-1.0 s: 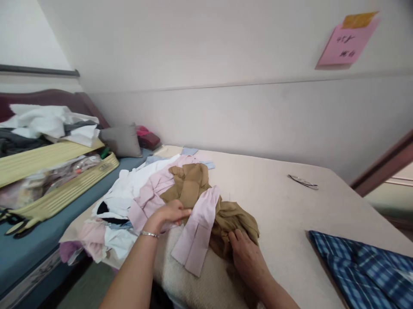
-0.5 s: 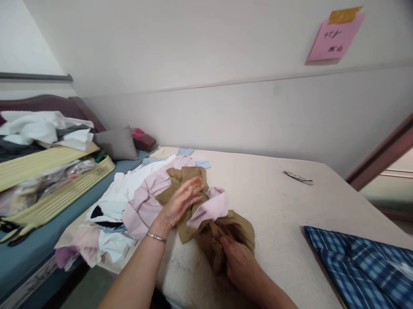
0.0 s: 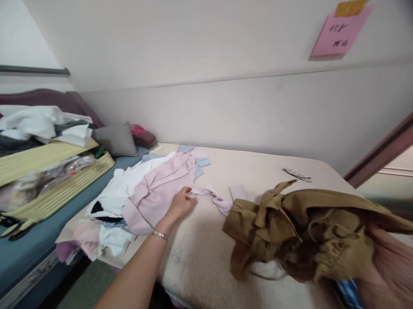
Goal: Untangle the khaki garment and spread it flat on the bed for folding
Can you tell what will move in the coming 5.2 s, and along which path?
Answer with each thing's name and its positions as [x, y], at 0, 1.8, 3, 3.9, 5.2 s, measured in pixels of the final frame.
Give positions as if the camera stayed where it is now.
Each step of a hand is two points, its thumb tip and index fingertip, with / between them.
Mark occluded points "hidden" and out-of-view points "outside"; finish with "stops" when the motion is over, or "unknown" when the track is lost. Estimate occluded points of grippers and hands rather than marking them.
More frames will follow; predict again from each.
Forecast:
khaki blouse: [303, 233] [270, 211] [246, 221] [237, 227] [236, 228]
left hand: [195, 198]/[193, 191] [180, 180]/[181, 180] [197, 191]/[197, 192] unknown
right hand: [340, 223]/[314, 202] [311, 213]/[299, 202] [249, 235]/[255, 235] [274, 232]/[281, 238] [265, 229]/[270, 231]

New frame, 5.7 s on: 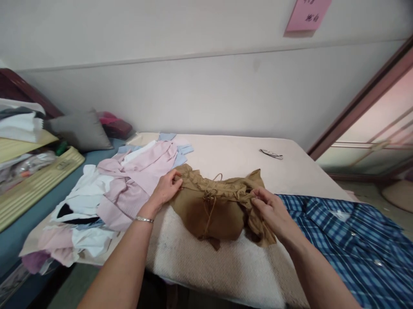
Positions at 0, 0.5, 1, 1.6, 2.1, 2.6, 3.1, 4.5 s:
khaki blouse: [217, 208] [220, 211] [220, 211] [218, 209] [214, 239] hidden [254, 189] [220, 215]
left hand: [182, 181]/[182, 178] [177, 186]/[178, 182] [173, 186]/[176, 188] [169, 183]/[171, 187] [146, 251]/[154, 247] unknown
right hand: [252, 200]/[253, 202] [247, 213]/[254, 210] [260, 203]/[263, 207] unknown

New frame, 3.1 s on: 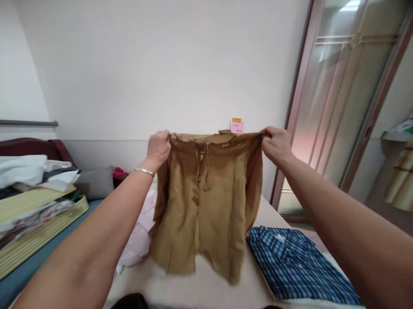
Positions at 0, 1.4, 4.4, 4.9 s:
khaki blouse: [206, 202] [205, 241] [192, 251] [192, 247]
left hand: [165, 139]/[169, 141] [158, 279]/[159, 276] unknown
right hand: [265, 139]/[257, 138] [259, 293]/[254, 293] [210, 201]/[212, 200] [199, 205]/[199, 204]

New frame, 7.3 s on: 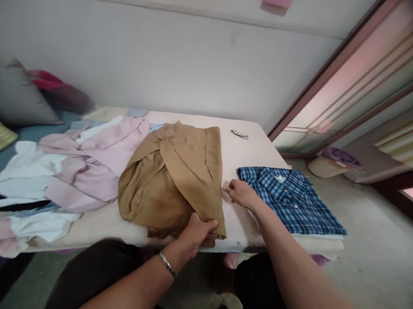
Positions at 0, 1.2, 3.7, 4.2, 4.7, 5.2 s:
khaki blouse: [177, 179] [180, 176] [175, 181] [178, 184] [176, 191] [174, 177]
left hand: [222, 220]/[214, 215] [221, 227]/[216, 235] unknown

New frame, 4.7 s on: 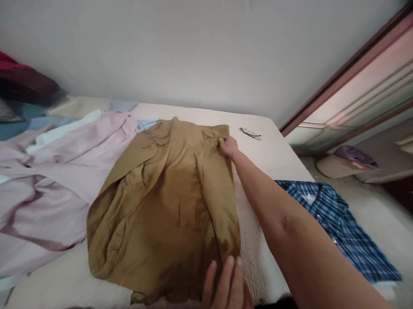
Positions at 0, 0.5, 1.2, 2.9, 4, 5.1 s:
khaki blouse: [173, 206] [168, 196] [170, 190] [179, 196] [169, 197] [169, 204]
right hand: [220, 139]/[222, 142] [222, 142]/[222, 142] [221, 138]/[222, 140] [203, 145]/[212, 138] [135, 162]/[134, 153] [147, 143]/[153, 141]

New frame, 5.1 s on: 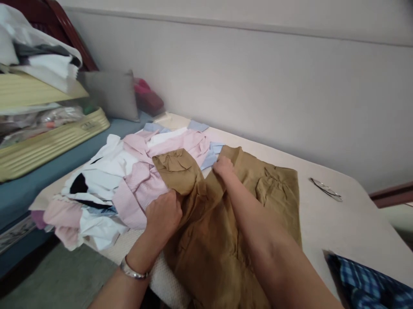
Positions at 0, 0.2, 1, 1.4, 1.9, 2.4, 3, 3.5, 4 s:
khaki blouse: [229, 227] [226, 226] [226, 227] [231, 227] [227, 215] [232, 212] [229, 217] [233, 220] [235, 225]
left hand: [173, 199]/[172, 201] [164, 194]/[162, 197] [162, 196]/[158, 198] [192, 186]/[190, 185] [206, 169]/[201, 169] [234, 165]/[231, 160] [194, 180]/[199, 174] [198, 199]/[207, 190] [177, 218]/[165, 215]

